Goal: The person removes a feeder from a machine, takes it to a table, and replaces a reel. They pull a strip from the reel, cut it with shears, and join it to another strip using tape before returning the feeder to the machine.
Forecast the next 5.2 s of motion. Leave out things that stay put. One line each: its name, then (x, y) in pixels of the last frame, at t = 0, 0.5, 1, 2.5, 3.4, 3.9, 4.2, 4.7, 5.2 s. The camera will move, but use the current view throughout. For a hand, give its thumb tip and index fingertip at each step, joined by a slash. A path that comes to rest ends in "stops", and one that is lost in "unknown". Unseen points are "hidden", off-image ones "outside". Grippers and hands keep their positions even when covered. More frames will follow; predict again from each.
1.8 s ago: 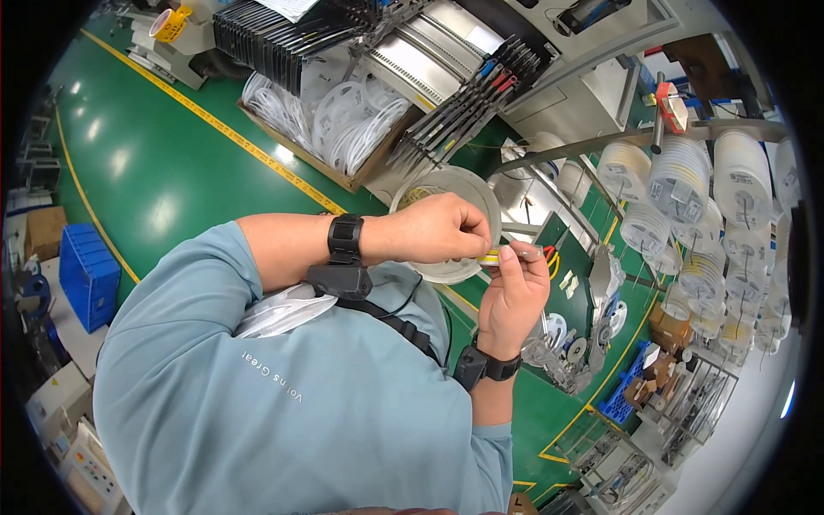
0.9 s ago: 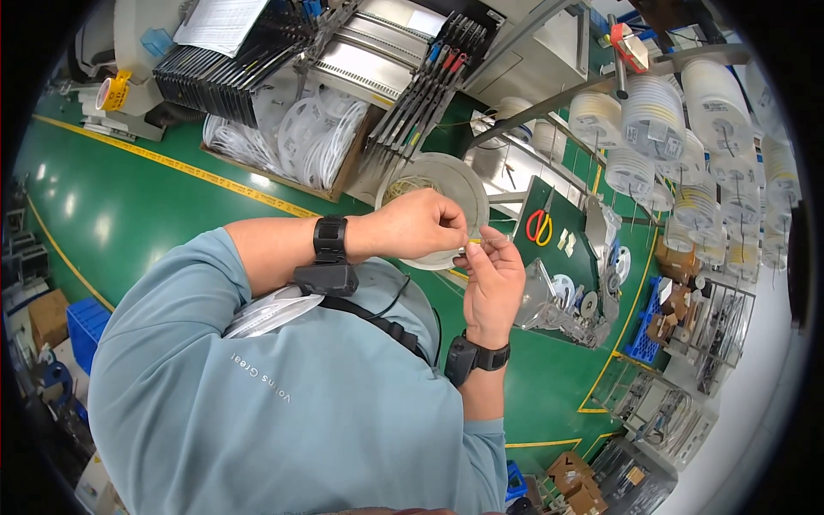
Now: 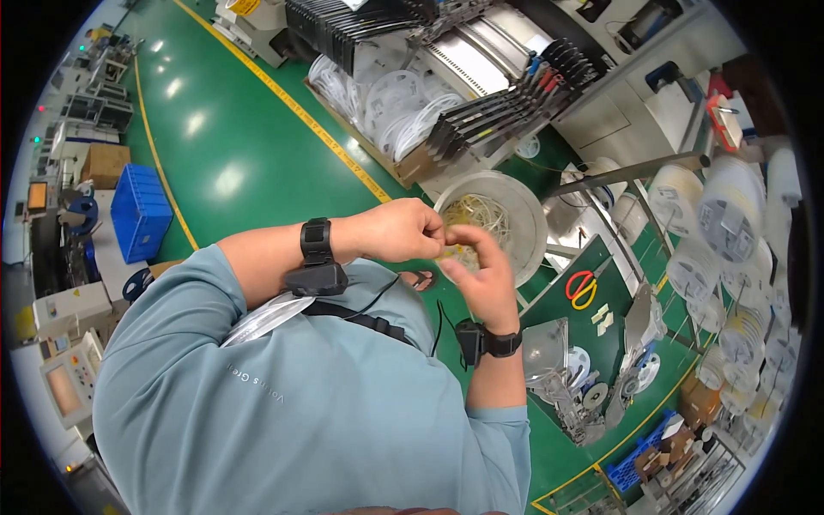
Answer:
white plastic component reel: (266, 319) (262, 287) (227, 192) (198, 174) (247, 277) (266, 283) (273, 275) (269, 280) (253, 302)
yellow splice tape: (447, 248) (463, 268) (396, 247) (346, 237) (472, 276) (480, 267) (487, 276) (460, 245) (420, 222)
left hand: (437, 252)/(429, 255) (458, 264)/(446, 275) (381, 235)/(373, 242) (318, 222)/(326, 223) (442, 273)/(437, 269) (462, 273)/(470, 275) (476, 266)/(483, 280) (456, 241)/(452, 251) (416, 222)/(408, 233)
right hand: (459, 251)/(470, 225) (465, 281)/(469, 274) (387, 267)/(391, 258) (348, 240)/(346, 239) (477, 285)/(476, 273) (478, 272)/(475, 275) (481, 286)/(487, 286) (471, 262)/(478, 260) (497, 251)/(499, 248)

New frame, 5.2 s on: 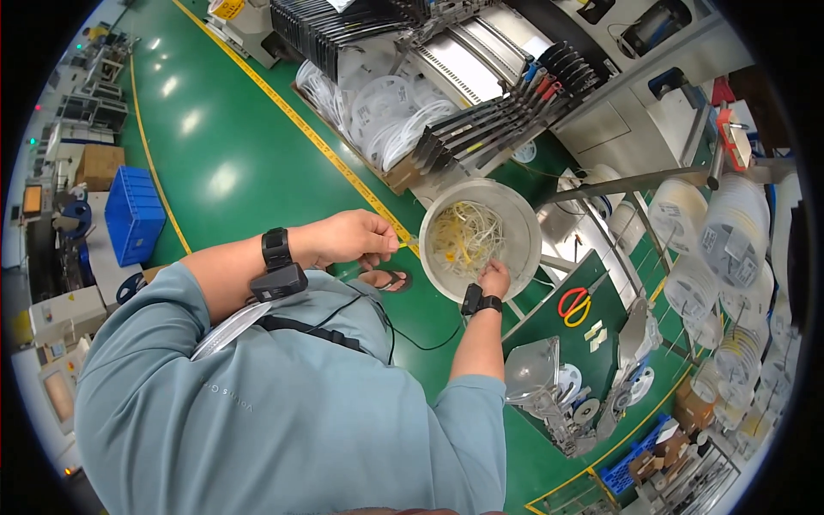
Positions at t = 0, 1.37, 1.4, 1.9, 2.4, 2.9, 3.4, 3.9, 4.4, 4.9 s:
white plastic component reel: (233, 330) (222, 128) (220, 126) (213, 122) (211, 118) (225, 182) (173, 272) (274, 350) (287, 373) (269, 380)
yellow splice tape: (402, 243) (353, 227) (350, 224) (343, 197) (342, 205) (345, 276) hidden hidden hidden hidden
left hand: (397, 244)/(389, 255) (357, 216)/(340, 226) (355, 212)/(338, 223) (345, 184)/(326, 197) (341, 191)/(322, 205) (346, 274)/(331, 270) (293, 332)/(280, 327) (318, 376)/(323, 371) (341, 390)/(335, 382) (322, 408)/(313, 403)
right hand: (488, 261)/(490, 257) (363, 243)/(379, 226) (361, 241)/(377, 223) (358, 214)/(371, 199) (337, 215)/(362, 206) (263, 257)/(286, 254) (193, 299)/(188, 286) (269, 376)/(285, 376) (269, 376)/(289, 385) (250, 371)/(274, 386)

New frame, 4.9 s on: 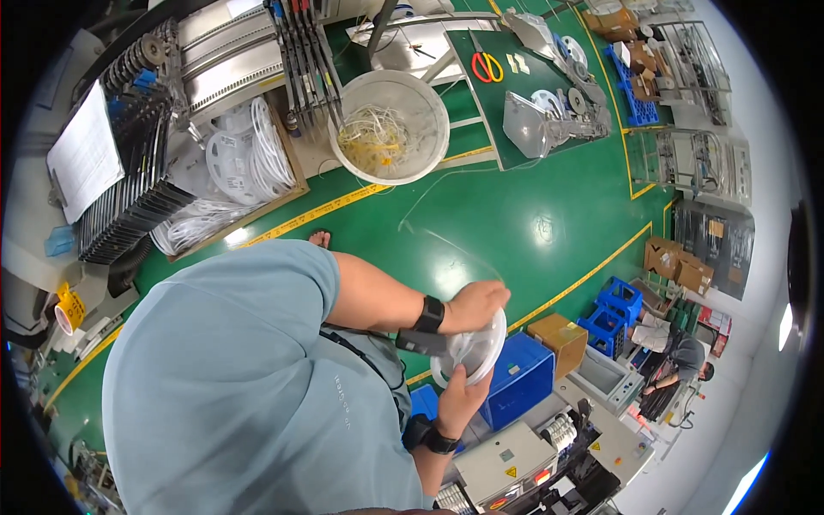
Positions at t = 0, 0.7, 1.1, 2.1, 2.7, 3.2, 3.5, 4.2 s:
white plastic component reel: (471, 348) (475, 418) (481, 431) (495, 437) (494, 436) (482, 447) (482, 439) (473, 432)
left hand: (511, 304)/(502, 312) (524, 403)/(515, 394) (520, 413)/(509, 408) (525, 428)/(522, 423) (533, 415)/(535, 412) (524, 435)/(528, 431) (523, 418)/(522, 416) (512, 406)/(515, 403)
right hand: (458, 364)/(477, 345) (469, 417)/(488, 397) (468, 435)/(492, 419) (476, 444)/(503, 429) (475, 447)/(503, 434) (470, 444)/(496, 430) (466, 447)/(494, 435) (461, 446)/(487, 430)

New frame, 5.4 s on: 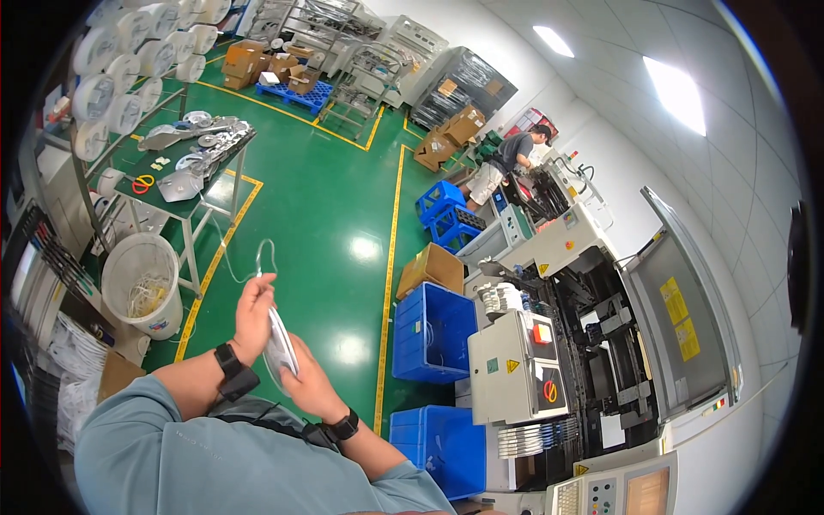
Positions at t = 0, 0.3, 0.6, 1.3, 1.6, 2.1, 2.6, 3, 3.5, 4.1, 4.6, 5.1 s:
white plastic component reel: (278, 342) (280, 349) (274, 340) (253, 308) (229, 278) (211, 250) (240, 223) (266, 211) (236, 198) (176, 184) (183, 190) (208, 192)
left hand: (270, 295)/(276, 279) (269, 296)/(275, 284) (263, 288)/(269, 278) (250, 253)/(261, 246) (229, 226)/(240, 219) (213, 210)/(222, 205) (239, 184)/(247, 181) (261, 172)/(266, 166) (220, 163)/(223, 158) (162, 172)/(164, 168) (166, 185)/(167, 182) (179, 194)/(181, 192)
right hand: (286, 371)/(280, 329) (284, 367)/(278, 326) (281, 369)/(279, 326) (252, 324)/(251, 286) (232, 297)/(236, 259) (214, 270)/(218, 241) (242, 245)/(241, 219) (267, 227)/(260, 204) (241, 210)/(226, 187) (186, 193)/(170, 178) (193, 191)/(177, 184) (215, 188)/(195, 187)

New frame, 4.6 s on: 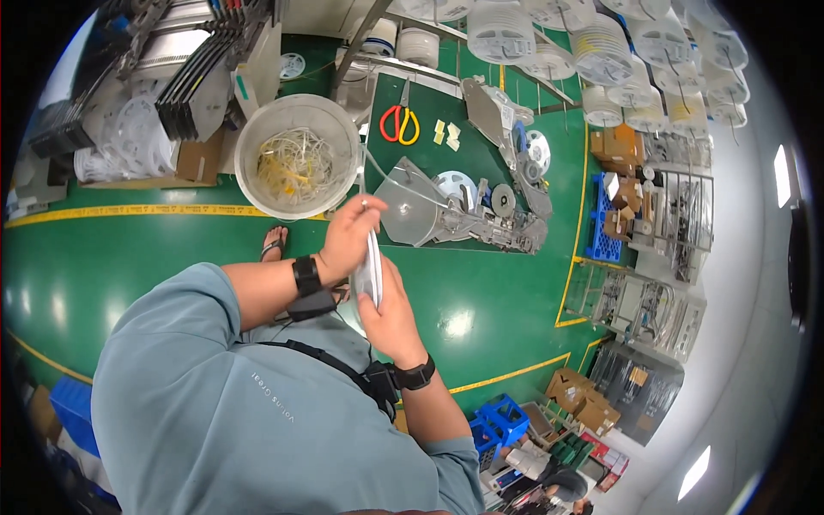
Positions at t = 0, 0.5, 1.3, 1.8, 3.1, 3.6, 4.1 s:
white plastic component reel: (368, 268) (394, 286) (401, 250) (394, 232) (398, 216) stops
left hand: (375, 215)/(385, 211) (383, 229)/(388, 227) (393, 198)/(399, 202) (379, 196)/(390, 203) (377, 200)/(376, 203) (379, 198)/(374, 205) (378, 202)/(360, 198)
right hand: (363, 298)/(373, 251) (398, 304)/(392, 266) (405, 269)/(402, 229) (399, 261)/(381, 234) (413, 246)/(408, 243) (412, 239)/(408, 236) (425, 246)/(428, 247)

